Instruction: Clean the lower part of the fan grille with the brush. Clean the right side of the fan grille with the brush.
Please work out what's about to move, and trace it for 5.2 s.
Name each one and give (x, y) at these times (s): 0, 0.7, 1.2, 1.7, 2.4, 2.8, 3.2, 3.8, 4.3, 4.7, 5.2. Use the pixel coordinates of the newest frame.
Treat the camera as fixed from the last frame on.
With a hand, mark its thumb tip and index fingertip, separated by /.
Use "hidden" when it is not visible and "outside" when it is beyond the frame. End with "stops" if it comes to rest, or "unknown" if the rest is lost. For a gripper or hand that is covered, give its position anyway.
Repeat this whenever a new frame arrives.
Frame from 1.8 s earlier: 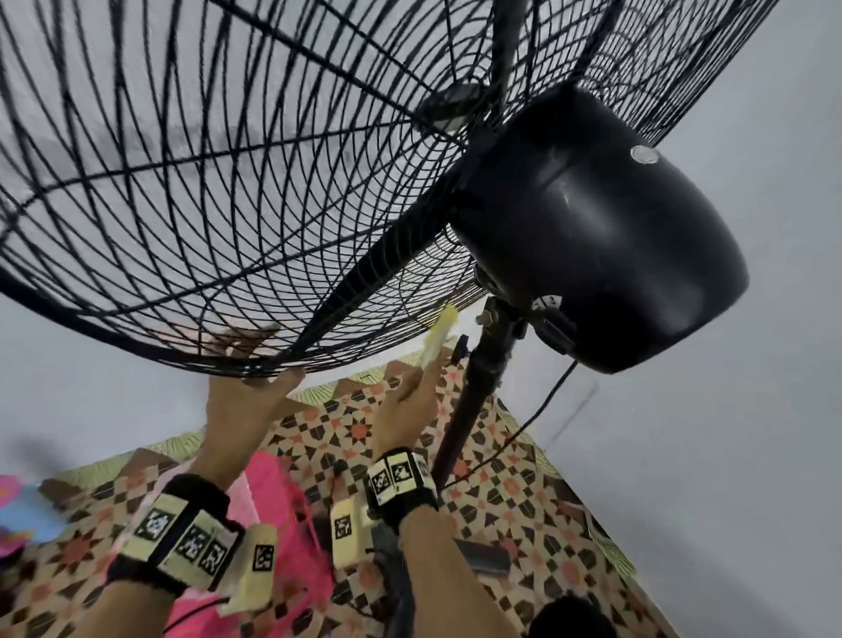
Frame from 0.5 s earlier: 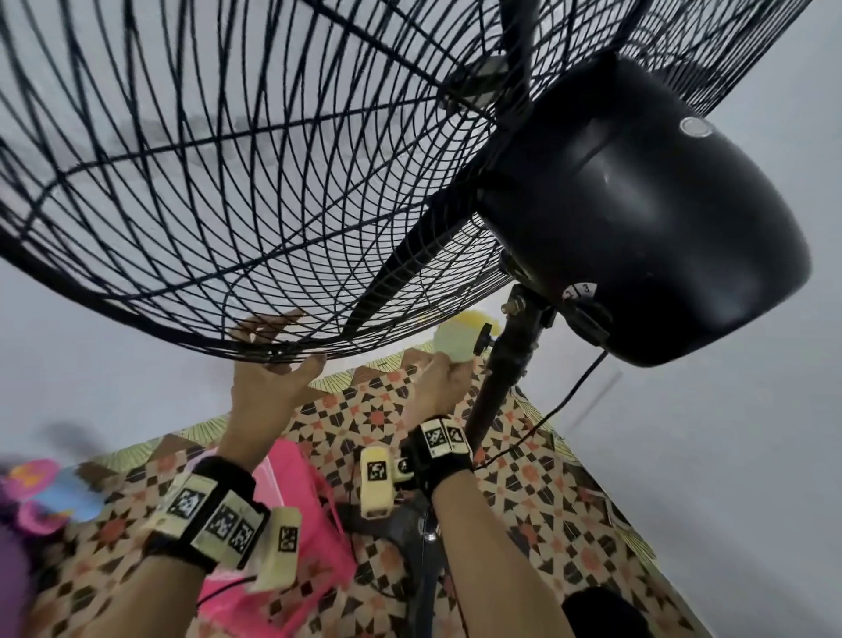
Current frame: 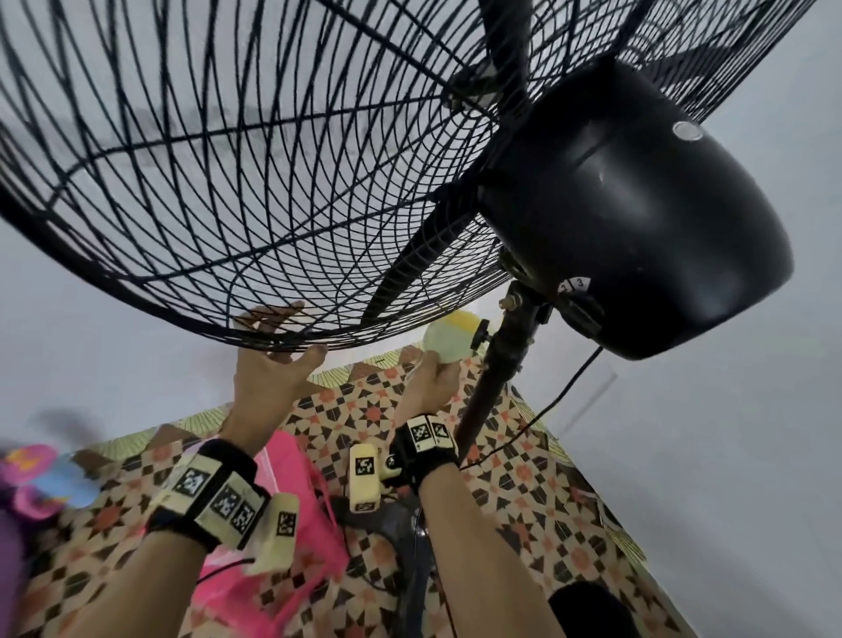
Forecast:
small green brush with yellow bristles: (451, 337) (450, 340) (454, 315) (469, 295) (400, 254) (527, 107) outside (760, 123) (790, 137) (735, 184) (690, 318)
black pedestal fan: (533, 164) (531, 165) (531, 154) (527, 149) (583, 119) (597, 116) (616, 147) (582, 121) (623, 118) (760, 110) (757, 148)
left hand: (325, 344)/(303, 318) (326, 344)/(306, 324) (327, 341)/(302, 322) (324, 349)/(300, 329) (442, 233)/(437, 279) (527, 162)/(533, 157) (720, 37)/(754, 10) (766, 135)/(708, 131) (814, 162)/(710, 155) (721, 226)/(653, 209) (677, 345)/(661, 305)
right hand: (431, 357)/(436, 346) (430, 367)/(427, 359) (431, 346)/(449, 328) (452, 321)/(464, 301) (401, 324)/(408, 283) (682, 222)/(743, 178) (684, 206)/(701, 208) outside outside unknown

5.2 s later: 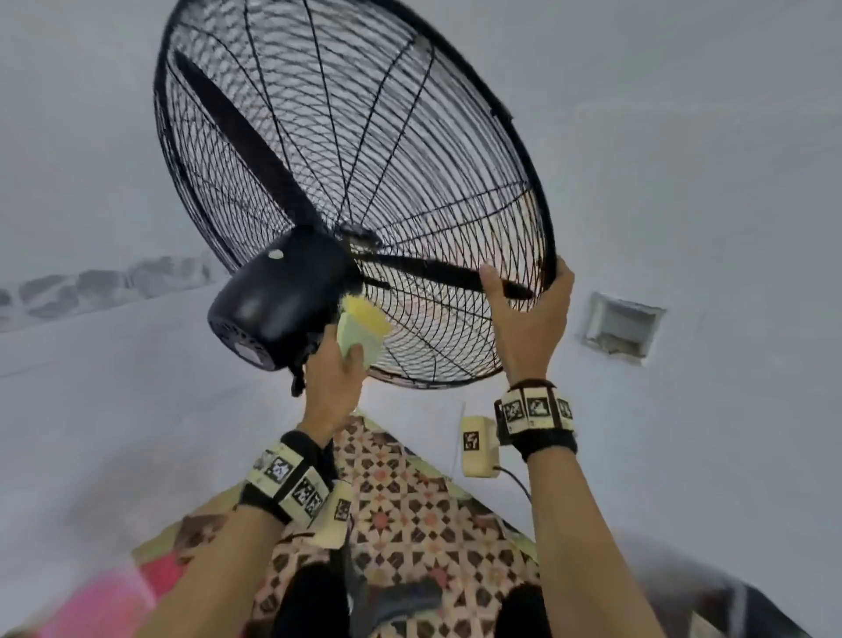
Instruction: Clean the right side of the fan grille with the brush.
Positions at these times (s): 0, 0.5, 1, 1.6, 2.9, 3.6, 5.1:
small green brush with yellow bristles: (362, 330) (351, 406) (366, 395) (403, 406) (399, 401) (367, 383) (360, 368)
left hand: (357, 344)/(350, 328) (349, 422)/(333, 414) (378, 408)/(364, 405) (409, 422)/(409, 418) (394, 424)/(391, 406) (368, 397)/(368, 396) (349, 392)/(347, 372)
right hand: (494, 268)/(546, 260) (474, 331)/(522, 333) (476, 339)/(514, 342) (475, 337)/(512, 343) (476, 336)/(514, 342) stops

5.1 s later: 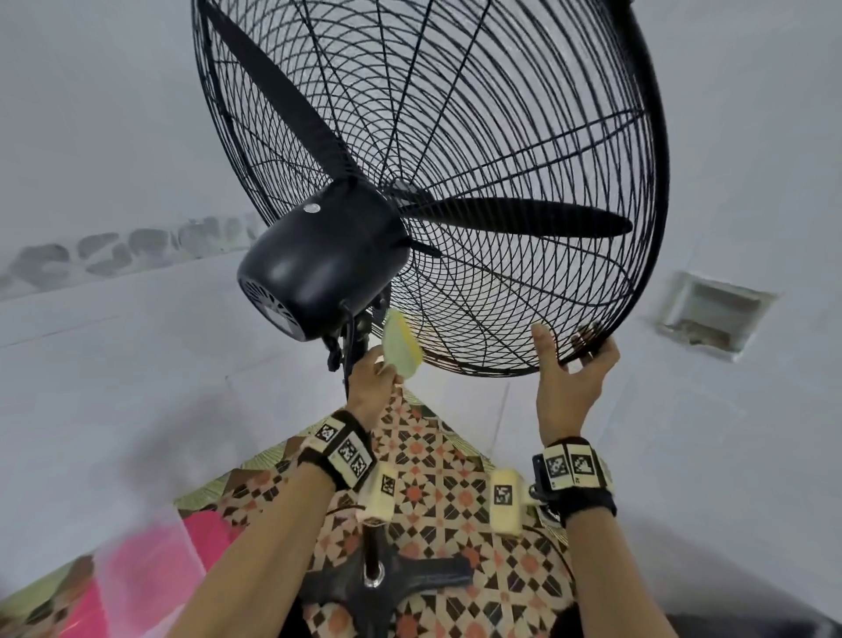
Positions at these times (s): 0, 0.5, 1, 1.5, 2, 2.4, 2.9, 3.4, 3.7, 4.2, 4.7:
small green brush with yellow bristles: (401, 345) (420, 348) (406, 336) (402, 326) (417, 319) (408, 322) (389, 323) (408, 317) (407, 333) (411, 327) (433, 358)
left hand: (389, 370)/(387, 349) (399, 371)/(399, 349) (395, 347)/(390, 343) (398, 347)/(386, 317) (403, 340)/(393, 311) (399, 334)/(387, 307) (377, 336)/(366, 314) (396, 335)/(380, 296) (392, 351)/(378, 313) (393, 348)/(378, 310) (419, 374)/(409, 340)
right hand: (542, 324)/(594, 331) (544, 326)/(593, 330) (538, 337)/(591, 336) (535, 341)/(590, 341) (538, 343)/(589, 343) (539, 347)/(590, 343) stops

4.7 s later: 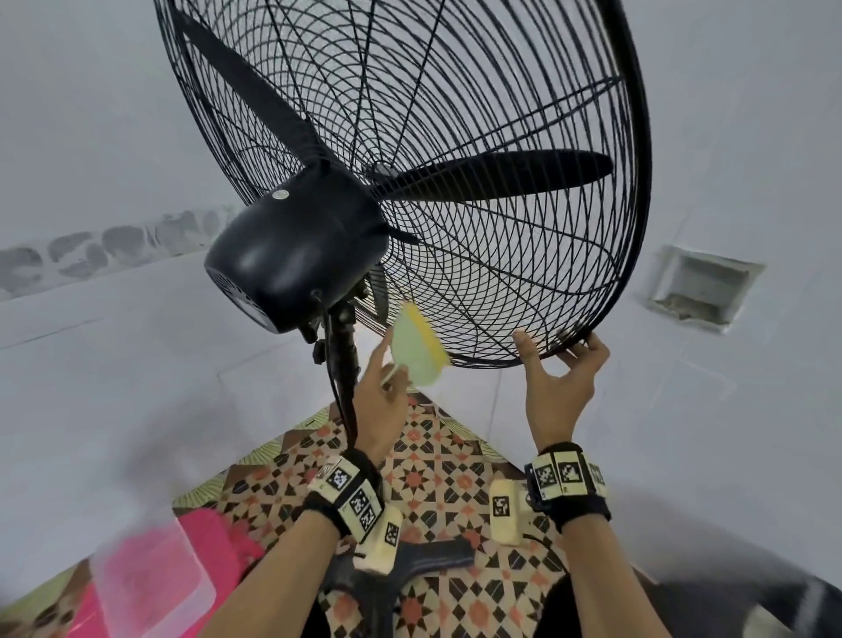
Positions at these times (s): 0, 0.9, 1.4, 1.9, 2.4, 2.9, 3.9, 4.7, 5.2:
small green brush with yellow bristles: (417, 346) (433, 383) (441, 385) (422, 366) (456, 389) (450, 399) (422, 392) (384, 318) (386, 311)
left hand: (404, 363)/(391, 328) (418, 398)/(413, 362) (430, 406)/(418, 373) (414, 395)/(398, 365) (465, 407)/(459, 406) (462, 416)/(461, 413) (440, 414)/(431, 407) (365, 329)/(359, 318) (369, 323)/(360, 311)

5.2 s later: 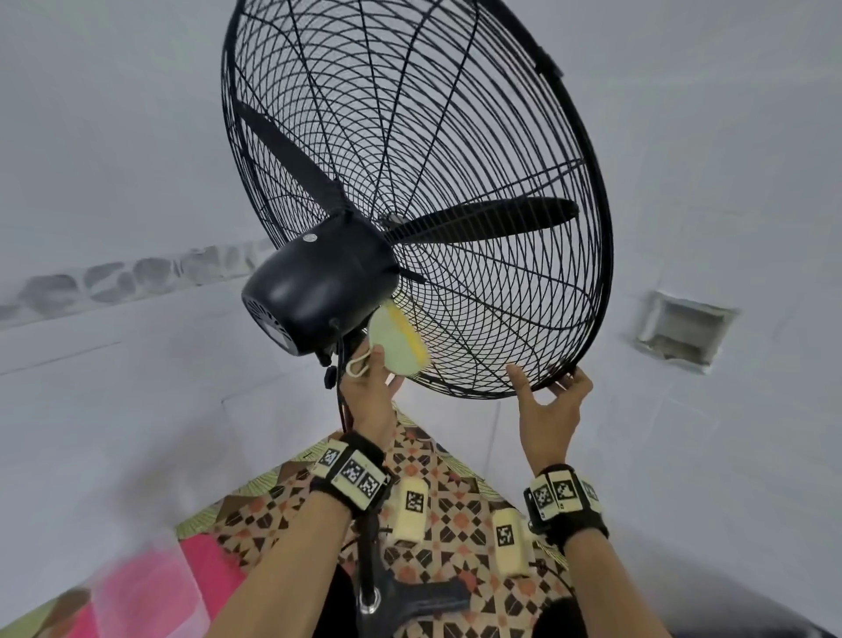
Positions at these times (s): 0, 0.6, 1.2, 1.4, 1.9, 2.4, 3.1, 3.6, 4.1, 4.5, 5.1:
small green brush with yellow bristles: (396, 341) (405, 342) (401, 338) (408, 334) (415, 328) (416, 335) (395, 348) (419, 349) (434, 353) (430, 353) (439, 370)
left hand: (381, 351)/(373, 340) (384, 358)/(379, 350) (385, 350)/(372, 327) (398, 345)/(389, 321) (397, 347)/(392, 325) (398, 354)/(393, 337) (385, 364)/(377, 351) (405, 366)/(403, 349) (412, 374)/(412, 354) (411, 373)/(408, 354) (427, 385)/(419, 366)
right hand: (514, 366)/(564, 365) (513, 367)/(561, 365) (539, 325)/(604, 304) (538, 285)/(604, 267) (535, 293)/(598, 285) (533, 301)/(588, 294) stops

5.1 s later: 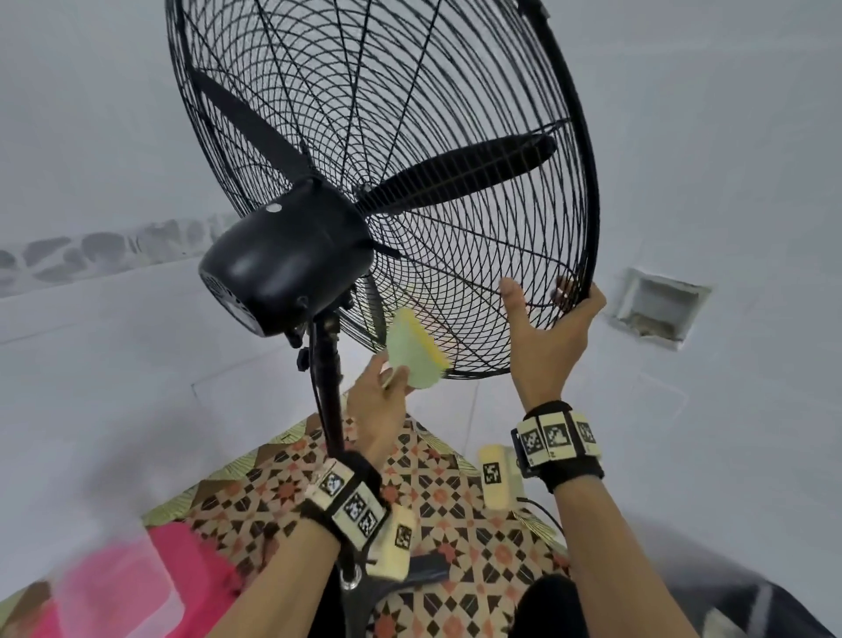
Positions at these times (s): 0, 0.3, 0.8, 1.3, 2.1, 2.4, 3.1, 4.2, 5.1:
small green brush with yellow bristles: (416, 350) (401, 353) (426, 357) (447, 366) (448, 376) (427, 387) (466, 393) (488, 410) (468, 404)
left hand: (403, 366)/(395, 346) (391, 370)/(382, 350) (414, 376)/(404, 355) (427, 392)/(420, 369) (430, 399)/(422, 381) (427, 414)/(411, 393) (454, 429)/(449, 408) (502, 446)/(486, 416) (488, 432)/(472, 410)
right hand: (510, 280)/(570, 276) (509, 280)/(570, 277) (510, 279)/(571, 277) (506, 281)/(571, 275) (507, 282)/(575, 275) (510, 299)/(564, 285) (505, 295)/(559, 289) (506, 329)/(551, 320) (510, 326)/(555, 320)

